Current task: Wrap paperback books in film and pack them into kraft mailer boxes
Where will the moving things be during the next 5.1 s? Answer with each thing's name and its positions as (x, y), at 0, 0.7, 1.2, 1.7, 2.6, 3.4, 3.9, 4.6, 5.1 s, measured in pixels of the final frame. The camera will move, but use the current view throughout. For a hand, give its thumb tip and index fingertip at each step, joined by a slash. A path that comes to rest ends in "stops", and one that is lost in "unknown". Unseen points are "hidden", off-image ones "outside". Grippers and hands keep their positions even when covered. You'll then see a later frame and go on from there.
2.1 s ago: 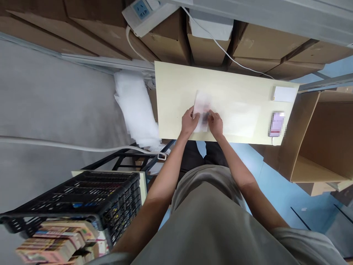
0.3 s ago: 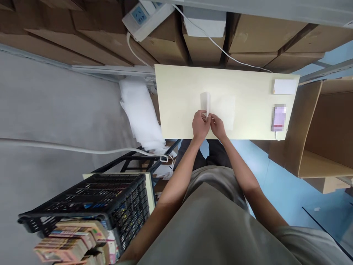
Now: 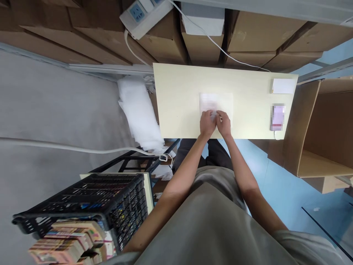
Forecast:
book wrapped in white film: (208, 107) (208, 111) (219, 103) (225, 110) (167, 85) stops
left hand: (213, 116)/(211, 112) (203, 116)/(200, 112) (221, 115)/(218, 110) (222, 113)/(218, 109) unknown
right hand: (216, 114)/(214, 111) (218, 117)/(215, 109) (225, 111)/(222, 107) (231, 113)/(232, 107) (176, 93)/(179, 87) (150, 97)/(158, 86) (48, 235)/(52, 210) outside outside

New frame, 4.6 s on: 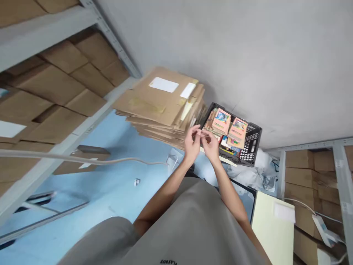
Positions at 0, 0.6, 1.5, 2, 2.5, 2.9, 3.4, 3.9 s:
kraft mailer box: (159, 96) (156, 97) (260, 157) (294, 238) (285, 255) outside outside outside
left hand: (199, 131)/(198, 127) (156, 127)/(154, 124) (240, 160)/(237, 152) (287, 235)/(278, 217) (282, 228)/(284, 223) (285, 237)/(290, 236) (305, 259)/(305, 247) (309, 258)/(309, 257)
right hand: (201, 134)/(200, 132) (156, 118)/(163, 130) (287, 211)/(280, 207) outside outside outside outside outside

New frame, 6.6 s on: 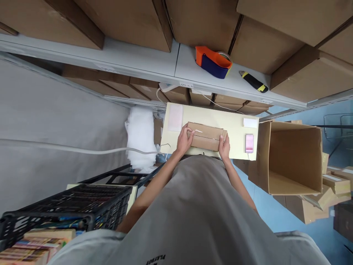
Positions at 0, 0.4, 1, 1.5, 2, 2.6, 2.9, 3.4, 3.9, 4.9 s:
kraft mailer box: (206, 137) (208, 135) (207, 138) (209, 135) (207, 136) (194, 150) stops
orange and blue tape dispenser: (213, 63) (213, 63) (213, 63) (213, 63) (213, 63) (210, 60) (211, 59) (200, 114) (198, 134) (212, 143)
left hand: (194, 131)/(192, 132) (195, 128)/(193, 129) (196, 135)/(196, 136) (200, 130)/(197, 131) (198, 130)/(197, 131) (206, 81)/(207, 82) (197, 100)/(199, 100) (195, 131)/(191, 126) (180, 143)/(179, 130) (186, 145)/(188, 145)
right hand: (222, 136)/(224, 130) (223, 132)/(224, 128) (224, 134)/(222, 132) (224, 132)/(229, 127) (223, 133)/(227, 128) (214, 74)/(218, 61) (219, 70)/(221, 62) (198, 130)/(201, 124) (193, 149)/(195, 138) (217, 148)/(211, 148)

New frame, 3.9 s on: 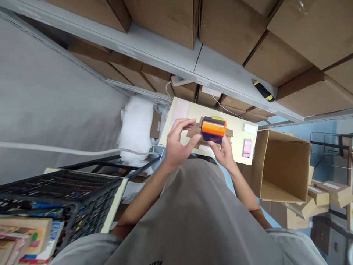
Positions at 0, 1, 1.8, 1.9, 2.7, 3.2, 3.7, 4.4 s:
kraft mailer box: (205, 140) (205, 140) (205, 140) (205, 140) (207, 130) (208, 131) (210, 133) (214, 136)
orange and blue tape dispenser: (213, 129) (228, 137) (227, 143) (227, 144) (217, 133) (213, 134) (214, 135) (246, 146)
left hand: (200, 134)/(197, 122) (210, 135)/(209, 136) (201, 130)/(197, 131) (199, 128)/(196, 130) (197, 128)/(194, 129) (193, 128)/(191, 129) (196, 128)/(193, 125) (201, 129)/(197, 130)
right hand: (207, 141)/(207, 133) (228, 144)/(223, 144) (229, 153)/(232, 155) (230, 151)/(234, 153) (222, 136)/(223, 138) (216, 135)/(216, 137) (217, 136)/(217, 137) (245, 148)/(251, 152)

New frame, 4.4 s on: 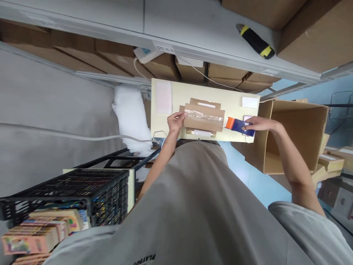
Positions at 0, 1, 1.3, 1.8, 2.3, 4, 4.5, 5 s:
kraft mailer box: (203, 119) (204, 118) (200, 117) (183, 123) (191, 118) (202, 108) (200, 107) (196, 112)
orange and blue tape dispenser: (240, 127) (231, 122) (232, 102) (194, 16) (199, 13) stops
left hand: (188, 112)/(184, 113) (184, 113)/(182, 114) (186, 100)/(183, 94) (202, 57)/(209, 40) (182, 115)/(175, 108) (179, 116)/(181, 115) (172, 96)/(178, 103) (171, 110)/(172, 111)
right hand: (239, 129)/(247, 132) (228, 126)/(231, 125) (233, 107)/(235, 107) (208, 36)/(205, 21) (204, 113)/(220, 104) (222, 122)/(220, 123) (228, 109)/(221, 111) (214, 117)/(221, 114)

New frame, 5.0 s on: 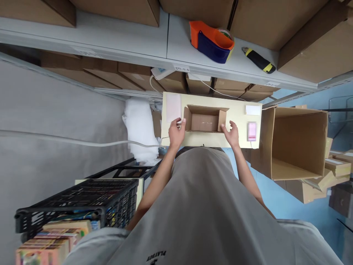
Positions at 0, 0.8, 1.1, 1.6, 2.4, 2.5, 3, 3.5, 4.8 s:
book wrapped in white film: (174, 107) (174, 107) (174, 107) (174, 107) (174, 108) (173, 106) (198, 102) (224, 123) (210, 128)
left hand: (183, 119)/(183, 120) (194, 128)/(192, 122) (194, 130)/(193, 124) (165, 114)/(162, 111) (174, 113)/(170, 110) (172, 111)/(169, 109) (185, 114)/(182, 111) (205, 121)/(212, 120) (199, 133)/(208, 128)
right hand: (222, 124)/(227, 121) (234, 126)/(234, 127) (235, 125)/(235, 125) (212, 120)/(212, 115) (195, 127)/(195, 128) (194, 126)/(194, 126) (198, 112)/(201, 108) (224, 119)/(221, 117) (223, 126)/(217, 124)

